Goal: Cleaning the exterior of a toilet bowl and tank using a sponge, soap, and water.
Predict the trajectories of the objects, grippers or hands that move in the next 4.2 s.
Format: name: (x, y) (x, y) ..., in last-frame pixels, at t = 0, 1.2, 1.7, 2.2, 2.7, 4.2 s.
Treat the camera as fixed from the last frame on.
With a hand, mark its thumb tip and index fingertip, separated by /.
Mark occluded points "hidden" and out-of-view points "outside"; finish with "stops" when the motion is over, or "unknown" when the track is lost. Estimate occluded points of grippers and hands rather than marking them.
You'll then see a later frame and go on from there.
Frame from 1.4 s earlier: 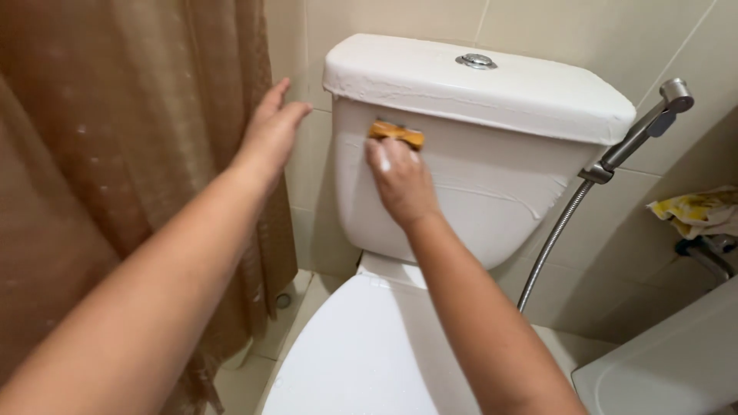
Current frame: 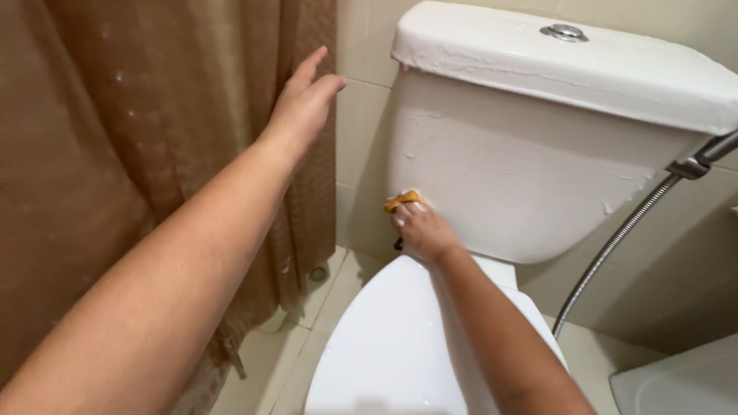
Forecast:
yellow-orange sponge: (402, 202) (456, 217) (473, 240) (502, 255) (572, 230) (653, 209)
left hand: (341, 82)/(325, 51) (346, 90)/(329, 61) (374, 109)/(360, 80) (456, 129)/(452, 76) (447, 120)/(444, 71) (459, 120)/(459, 60)
right hand: (406, 223)/(396, 211) (469, 229)/(458, 223) (486, 256)/(473, 251) (517, 271)/(504, 262) (573, 246)/(565, 241) (636, 224)/(644, 214)

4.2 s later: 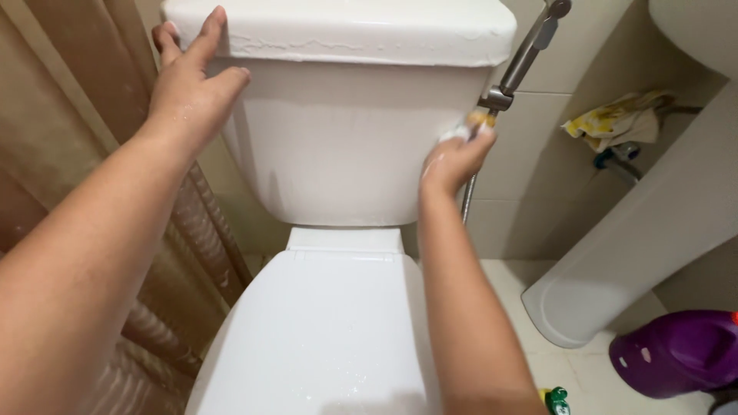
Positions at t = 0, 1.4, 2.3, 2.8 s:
yellow-orange sponge: (480, 121) (359, 181) (286, 195) (359, 196)
left hand: (246, 79)/(220, 11) (223, 104)/(158, 54) (209, 89)/(153, 17) (219, 84)/(168, 11)
right hand: (471, 139)/(475, 129) (360, 201)/(348, 195) (299, 224)/(287, 218) (378, 216)/(347, 210)

